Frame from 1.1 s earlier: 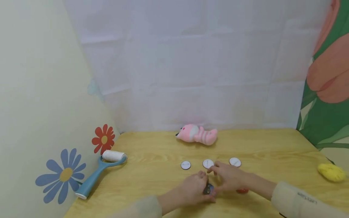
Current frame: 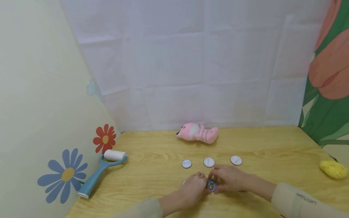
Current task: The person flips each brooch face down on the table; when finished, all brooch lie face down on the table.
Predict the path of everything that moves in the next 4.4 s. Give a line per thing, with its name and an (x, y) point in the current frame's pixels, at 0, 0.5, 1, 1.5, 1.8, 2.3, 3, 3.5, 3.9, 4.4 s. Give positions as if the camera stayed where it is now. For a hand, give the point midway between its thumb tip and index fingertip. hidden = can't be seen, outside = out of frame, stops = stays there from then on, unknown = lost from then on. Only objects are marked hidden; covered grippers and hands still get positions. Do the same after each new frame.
round blue brooch with white back: (211, 186) (213, 185) (213, 185) (212, 170) (211, 161) (209, 156) (208, 154) (208, 156) (210, 158) (208, 160)
left hand: (197, 187) (198, 185) (199, 183) (196, 170) (197, 162) (197, 157) (196, 155) (195, 154) (197, 158) (195, 163)
right hand: (201, 184) (201, 185) (201, 183) (199, 169) (198, 160) (197, 155) (197, 153) (199, 156) (200, 156) (196, 157)

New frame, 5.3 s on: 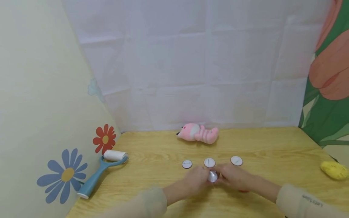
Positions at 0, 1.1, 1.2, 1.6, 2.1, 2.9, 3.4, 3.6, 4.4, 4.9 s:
round red brooch with white back: (243, 186) (243, 186) (243, 186) (243, 186) (241, 183) (243, 183) (243, 183) (244, 183) (242, 172) (236, 151)
left hand: (198, 179) (203, 181) (205, 180) (219, 182) (222, 186) (227, 184) (229, 183) (229, 184) (224, 175) (219, 155)
right hand: (200, 176) (206, 179) (210, 177) (225, 177) (228, 181) (230, 183) (230, 183) (230, 182) (228, 172) (222, 152)

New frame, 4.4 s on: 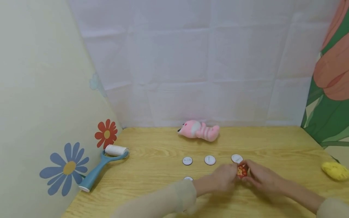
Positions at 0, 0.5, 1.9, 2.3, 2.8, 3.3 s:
round red brooch with white back: (242, 171) (237, 149) (236, 142) (237, 144) (238, 148) (237, 153)
left hand: (224, 173) (219, 153) (222, 144) (221, 144) (224, 150) (223, 155)
right hand: (228, 170) (223, 150) (224, 142) (226, 140) (226, 142) (223, 148)

